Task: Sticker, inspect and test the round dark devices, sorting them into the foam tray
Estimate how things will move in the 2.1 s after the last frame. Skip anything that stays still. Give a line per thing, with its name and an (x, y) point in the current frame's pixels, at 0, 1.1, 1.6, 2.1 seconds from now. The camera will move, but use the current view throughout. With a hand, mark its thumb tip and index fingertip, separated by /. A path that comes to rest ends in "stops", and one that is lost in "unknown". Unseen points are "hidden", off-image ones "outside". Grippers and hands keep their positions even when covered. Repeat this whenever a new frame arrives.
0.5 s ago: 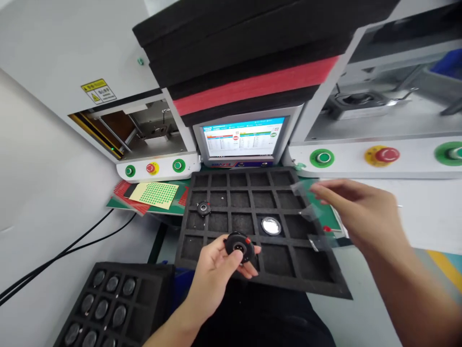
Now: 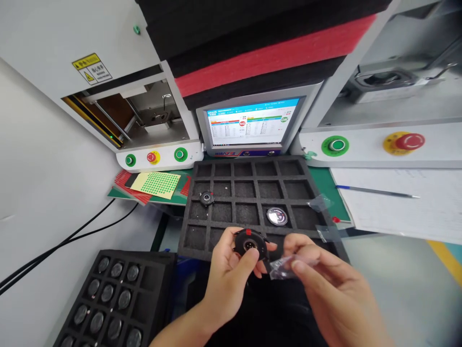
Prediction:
round black device with red button: (250, 245) (253, 245) (257, 252) (262, 260)
clear plastic film: (282, 267) (254, 252) (260, 255) (271, 262)
left hand: (264, 243)/(257, 243) (257, 251)/(260, 233) (263, 257)/(266, 247) (260, 262)/(267, 249)
right hand: (288, 258)/(295, 273) (259, 253)/(261, 267) (274, 259)/(286, 243) (299, 285)/(299, 283)

